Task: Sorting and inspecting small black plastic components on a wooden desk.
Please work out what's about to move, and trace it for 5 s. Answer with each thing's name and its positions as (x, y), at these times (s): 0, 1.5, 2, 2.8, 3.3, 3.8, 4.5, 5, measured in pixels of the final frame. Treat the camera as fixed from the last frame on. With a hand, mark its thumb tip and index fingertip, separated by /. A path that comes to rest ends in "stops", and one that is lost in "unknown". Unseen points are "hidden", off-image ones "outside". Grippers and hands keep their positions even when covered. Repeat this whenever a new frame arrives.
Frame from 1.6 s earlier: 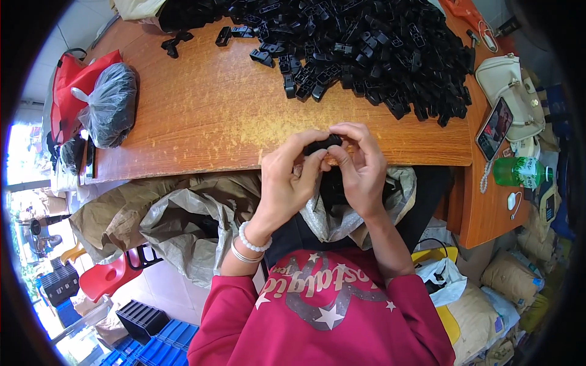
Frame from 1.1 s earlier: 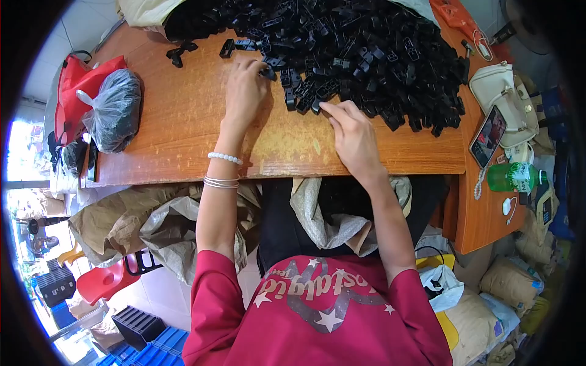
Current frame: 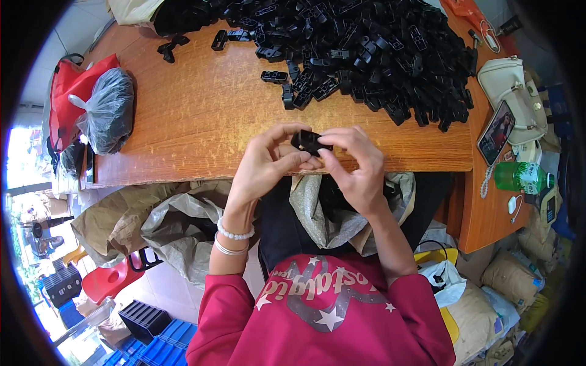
black plastic shell: hidden (267, 108) (301, 137) hidden hidden hidden hidden hidden
black plastic insert: hidden (332, 103) (313, 136) hidden hidden hidden hidden hidden
black plastic shell: (220, 40) (220, 40) (220, 40) (220, 40) (216, 48) (210, 83) (311, 166) (320, 171)
black plastic insert: (287, 96) (287, 96) (287, 96) (287, 96) (287, 96) (299, 139) (344, 171) (332, 173)
left hand: (304, 149)/(306, 127) (272, 114)/(275, 100) (308, 148)/(307, 132) (260, 73)/(260, 62) (217, 52)/(205, 49) (225, 86)/(218, 87) (310, 178)/(312, 163) (322, 175)/(324, 162)
right hand: (326, 148)/(328, 137) (340, 111)/(330, 92) (320, 145)/(313, 126) (345, 169)/(341, 159) (311, 114)/(305, 96) (300, 148)/(305, 138) (332, 174)/(335, 158) (334, 179)/(333, 167)

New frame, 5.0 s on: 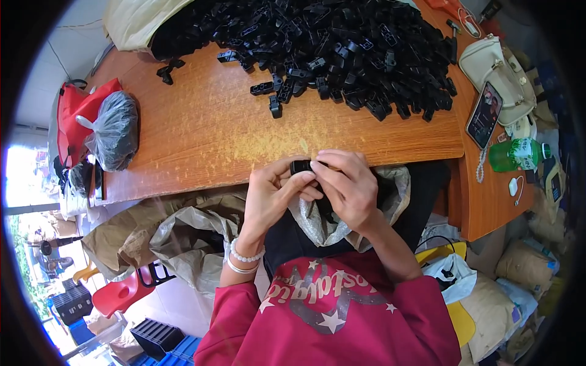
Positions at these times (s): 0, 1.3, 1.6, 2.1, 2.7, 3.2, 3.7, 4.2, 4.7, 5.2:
black plastic shell: (167, 79) (193, 86) (240, 136) (243, 141) hidden hidden hidden hidden hidden hidden
black plastic insert: (276, 107) (276, 107) (273, 116) (263, 142) hidden hidden hidden hidden hidden hidden
black plastic shell: (177, 63) (177, 63) (177, 63) (177, 63) (177, 63) (208, 79) (239, 128) (257, 148) (268, 155) hidden
black plastic shell: (164, 70) (164, 70) (164, 70) (164, 70) (164, 70) (164, 70) (164, 70) (164, 70) (164, 70) (197, 99)
black plastic insert: (262, 89) (262, 89) (262, 89) (262, 89) (262, 89) (262, 89) (279, 117) (281, 128) (282, 148) hidden
left hand: (308, 174)/(310, 163) (198, 86)/(193, 86) (252, 149)/(241, 133) (265, 154)/(262, 134) (202, 88)/(195, 79) (207, 87)/(208, 72) (243, 136)/(246, 122) (265, 157)/(262, 144) (277, 164)/(277, 144) (198, 104)/(198, 89)
right hand: (319, 177)/(315, 164) (294, 122)/(292, 111) (279, 124)/(275, 111) (274, 151)/(271, 134) (330, 177)/(326, 167) (283, 110)/(277, 103) (290, 122)/(282, 110) (290, 141)/(286, 128) (287, 159)/(284, 137) (302, 134)/(296, 126)

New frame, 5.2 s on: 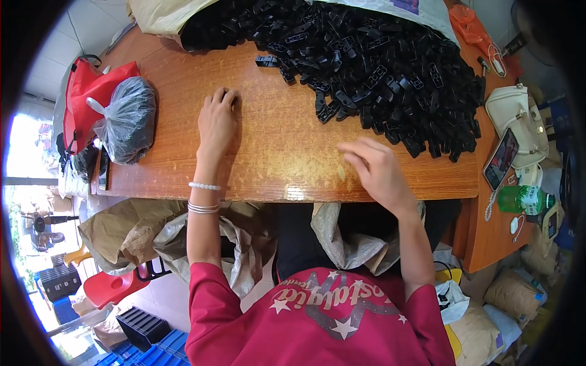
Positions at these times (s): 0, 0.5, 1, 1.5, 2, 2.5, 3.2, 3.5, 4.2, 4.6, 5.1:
black plastic shell: (229, 97) (291, 153) (316, 151) (320, 146) hidden hidden hidden hidden hidden hidden hidden
black plastic insert: (328, 112) (336, 126) (336, 132) (335, 145) hidden hidden hidden hidden hidden hidden hidden
black plastic shell: (267, 61) (267, 61) (267, 61) (267, 61) (267, 61) (262, 85) (311, 154) (320, 164) hidden hidden hidden
black plastic insert: (320, 101) (320, 101) (320, 101) (320, 101) (320, 101) (321, 120) (323, 153) (334, 164) hidden hidden hidden
white woven sack: (364, 236) (364, 236) (364, 236) (364, 236) (364, 236) (364, 236) (364, 236) (364, 236) (364, 236) (361, 224) (349, 235)
left hand: (234, 104)/(235, 88) (296, 158)/(293, 139) (311, 157)/(321, 139) (326, 156)/(329, 138) (276, 82)/(277, 69) (255, 91)/(252, 82) (317, 166)/(318, 152) (325, 175)/(328, 157) (357, 272)/(360, 241) (324, 246)/(330, 242) (283, 257)/(295, 248)
right hand: (345, 159)/(339, 150) (338, 142)/(338, 134) (339, 143)/(340, 132) (340, 157)/(339, 141) (359, 198)/(359, 193) (319, 112)/(317, 106) (329, 162)/(327, 148) (336, 174)/(335, 158) (395, 215)/(399, 203) (406, 224)/(409, 216) (418, 229)/(412, 223)

